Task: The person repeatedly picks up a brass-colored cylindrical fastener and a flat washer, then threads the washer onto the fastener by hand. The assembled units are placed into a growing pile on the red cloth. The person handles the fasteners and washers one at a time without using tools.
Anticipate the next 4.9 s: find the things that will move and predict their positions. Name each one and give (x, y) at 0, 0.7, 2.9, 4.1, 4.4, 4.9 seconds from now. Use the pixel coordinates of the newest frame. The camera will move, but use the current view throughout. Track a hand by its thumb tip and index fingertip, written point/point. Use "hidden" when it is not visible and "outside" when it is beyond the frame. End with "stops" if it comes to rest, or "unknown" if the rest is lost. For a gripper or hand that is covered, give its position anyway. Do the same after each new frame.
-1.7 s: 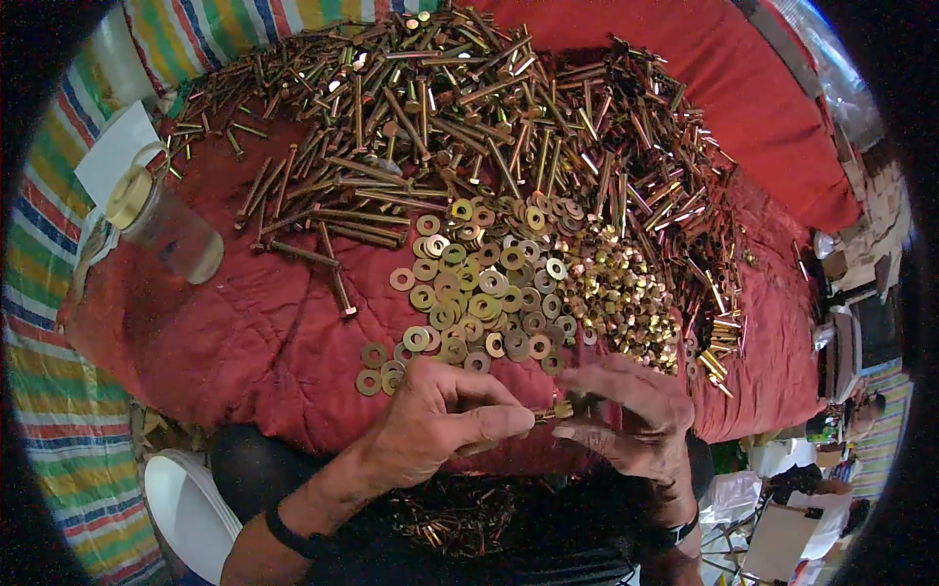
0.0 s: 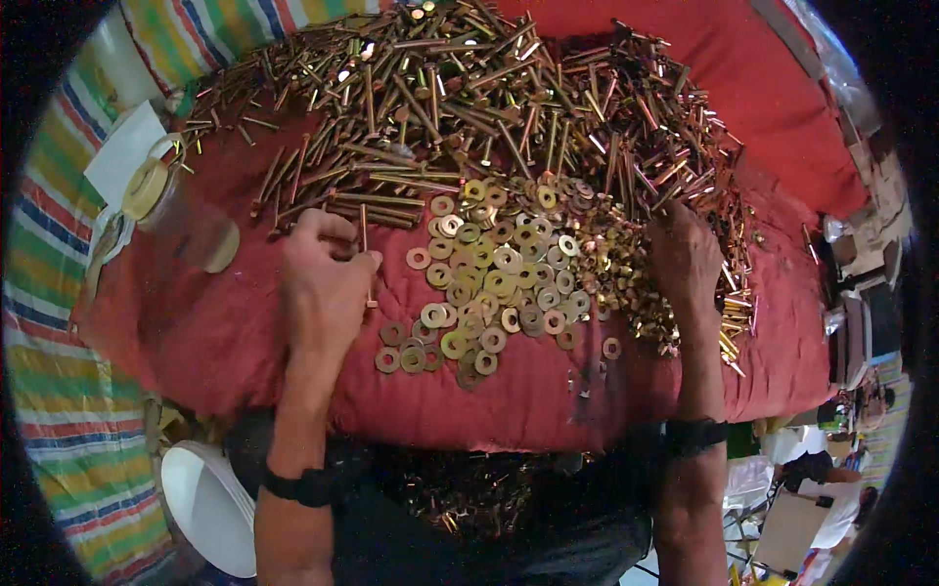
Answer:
long brass bolt: (365, 256) (438, 334) (557, 353) (532, 360) (536, 363) (522, 400)
left hand: (360, 252)/(346, 232) (439, 301)/(466, 299) (531, 373)/(530, 345) (529, 372)/(535, 365) (533, 370)/(535, 375) (535, 391)/(536, 414)
right hand: (659, 225)/(668, 210) (676, 272)/(664, 254) (603, 315)/(588, 297) (636, 351)/(635, 326) (631, 338)/(630, 317) (580, 413)/(579, 380)

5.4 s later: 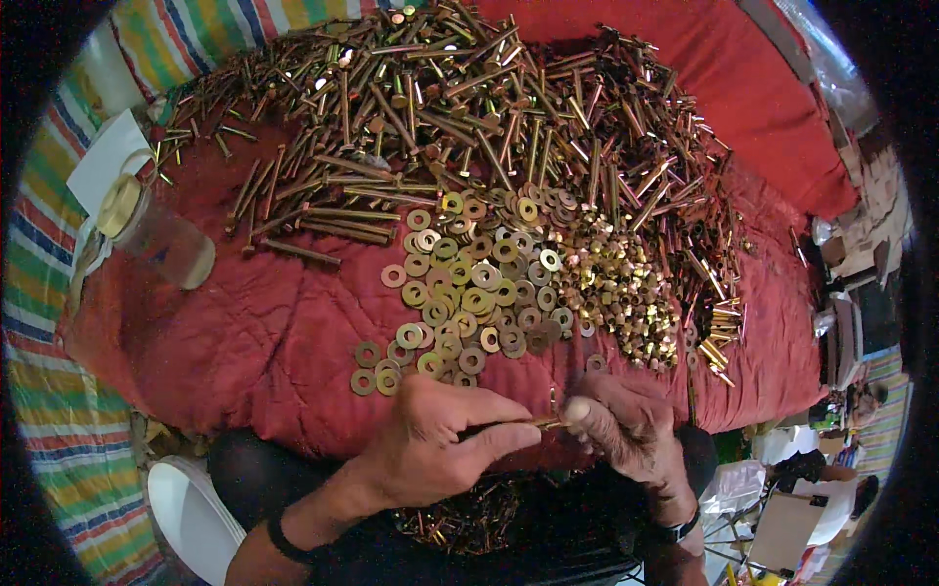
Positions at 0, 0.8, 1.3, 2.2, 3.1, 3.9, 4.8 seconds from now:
long brass bolt: (299, 251) (299, 251) (299, 251) (299, 251) hidden (371, 322) (480, 384)
brass sleeve tube: hidden hidden hidden (700, 270) (668, 271) hidden (563, 345)
left hand: (528, 434)/(527, 423) (524, 430)/(524, 429) (525, 430)/(525, 435) (372, 304)/(389, 276) (313, 293)/(329, 261) (371, 281)/(403, 268) (488, 386)/(491, 367)
right hand: (561, 423)/(565, 403) (560, 434)/(572, 400) (554, 440)/(567, 405) (706, 281)/(713, 272) (687, 297)/(686, 273) (479, 390)/(486, 372) (548, 376)/(542, 346)

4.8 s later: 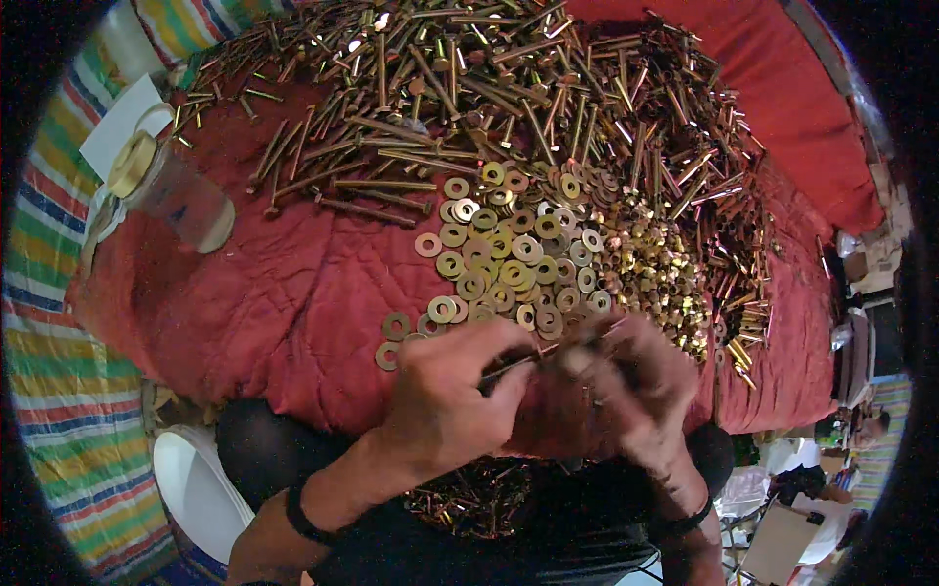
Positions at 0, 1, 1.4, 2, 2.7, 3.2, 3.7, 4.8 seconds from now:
long brass bolt: (514, 365) (511, 365) (555, 351) (547, 350) (545, 358) (520, 399) (535, 389) (540, 387)
brass sleeve tube: (605, 330) (538, 341) hidden hidden hidden hidden hidden hidden
left hand: (522, 368)/(527, 348) (502, 312)/(521, 308) (541, 360)/(549, 347) (536, 355)/(543, 349) (543, 360)/(544, 358) (542, 384)/(541, 404) (554, 397)/(542, 385) (552, 395)/(547, 386)
right hand: (586, 362)/(582, 330) (553, 341)/(573, 281) (635, 324)/(633, 306) (624, 313)/(628, 303) (621, 343)/(614, 325) (586, 403)/(583, 371) (583, 394)/(591, 366) (601, 388)/(604, 350)

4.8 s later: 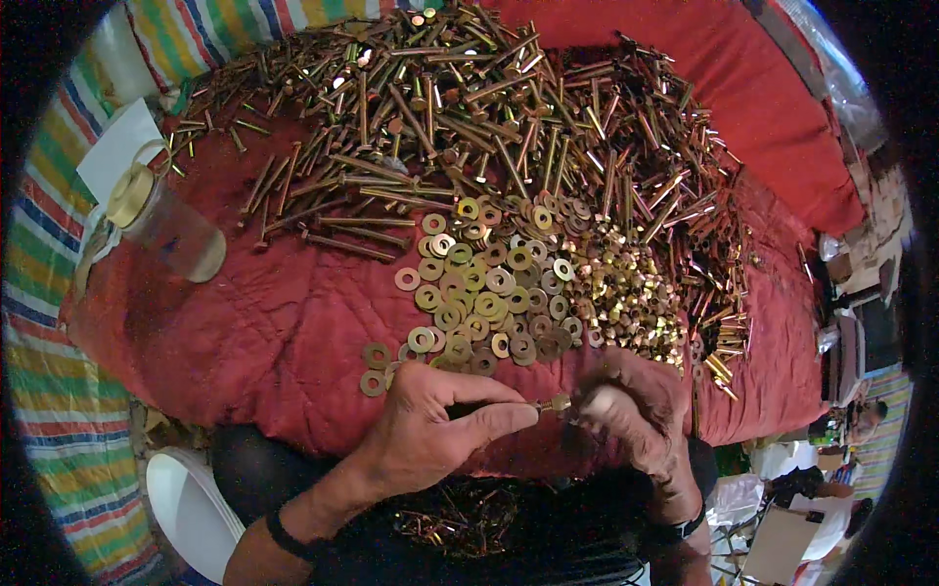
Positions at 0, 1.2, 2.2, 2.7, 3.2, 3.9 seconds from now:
long brass bolt: (514, 410) (527, 462) hidden hidden hidden hidden
long brass bolt: (367, 221) (367, 221) (412, 281) (438, 314) (503, 372) (537, 392)
brass sleeve tube: hidden hidden hidden hidden (596, 359) (634, 339)
flat brass washer: hidden hidden hidden hidden (547, 354) (549, 389)
small brass nut: (560, 403) (567, 469) hidden hidden hidden hidden
left hand: (526, 417)/(522, 408) (536, 452)/(530, 450) (360, 231)/(368, 207) (426, 307)/(445, 304) (494, 377)/(498, 363) (527, 405)/(525, 383)
right hand: (573, 409)/(576, 373) (587, 396)/(593, 379) (702, 274)/(699, 248) (535, 355)/(526, 326) (563, 368)/(563, 344) (677, 293)/(633, 301)

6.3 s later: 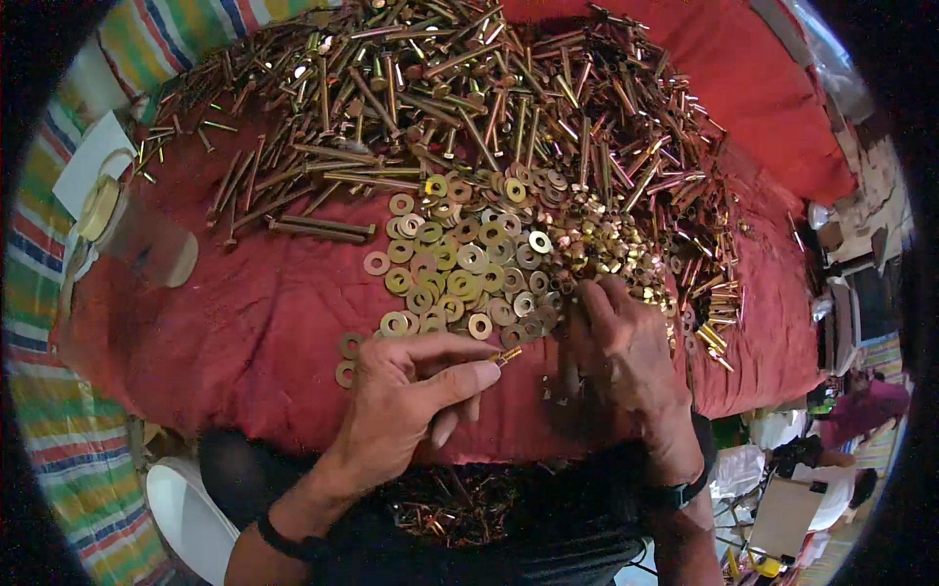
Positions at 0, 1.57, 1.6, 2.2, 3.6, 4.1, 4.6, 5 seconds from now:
long brass bolt: (493, 362) (505, 394) (501, 387) (508, 400) (509, 394) (489, 432) (480, 415) (497, 422)
small brass nut: hidden (550, 379) (548, 373) (547, 391) (540, 384) (519, 436) (506, 416) (524, 421)
left hand: (492, 375)/(496, 361) (508, 398)/(499, 387) (506, 394)/(499, 384) (504, 403)/(509, 396) (502, 393)/(505, 398) (482, 421)/(486, 428) (474, 410)/(479, 418) (491, 420)/(494, 421)
right hand: (580, 314)/(586, 304) (554, 372)/(554, 382) (563, 364)/(561, 378) (549, 404)/(549, 376) (550, 402)/(560, 354) (611, 366)/(589, 413) (543, 438)/(556, 387) (542, 441)/(530, 403)

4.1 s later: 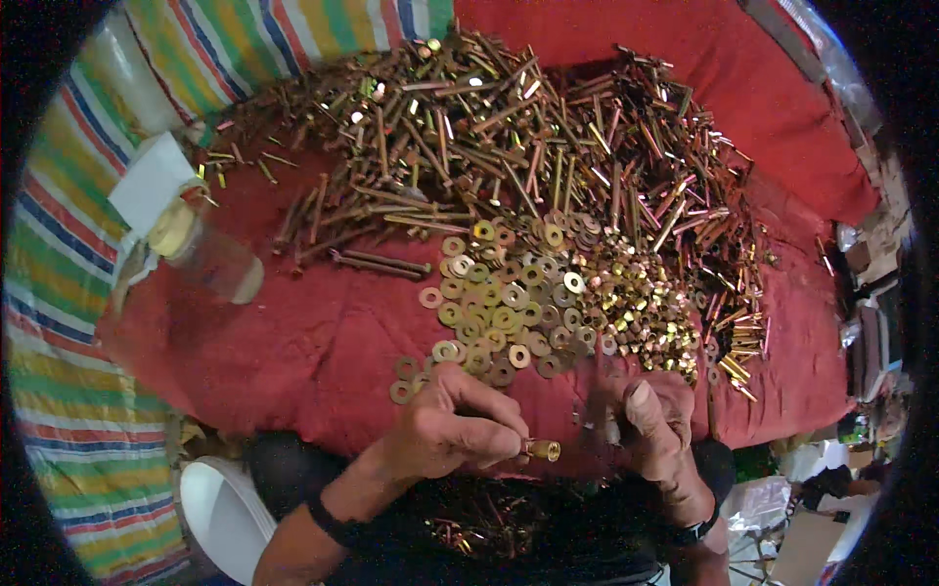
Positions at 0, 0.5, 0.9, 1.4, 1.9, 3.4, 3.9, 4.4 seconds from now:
long brass bolt: (521, 445) (514, 431) (528, 438) (528, 502) hidden hidden hidden hidden
long brass bolt: hidden hidden hidden hidden hidden (490, 302) (534, 379) (536, 377)
brass sleeve tube: hidden hidden hidden hidden hidden (609, 337) (607, 374) hidden
flat brass washer: hidden hidden hidden hidden hidden (554, 368) (562, 362) (520, 381)
small brass nut: (546, 450) (537, 433) (552, 439) (546, 511) hidden hidden hidden hidden
left hand: (516, 435)/(519, 442) (509, 427)/(514, 435) (524, 436)/(526, 438) (524, 479)/(532, 473) (400, 257)/(420, 231) (487, 290)/(483, 262) (530, 388)/(522, 376) (515, 383)/(501, 378)
right hand: (626, 390)/(610, 433) (567, 452)/(579, 407) (567, 458)/(558, 422) (594, 432)/(592, 424) (701, 280)/(700, 256) (568, 344)/(563, 342) (563, 375)/(567, 362) (602, 386)/(587, 342)

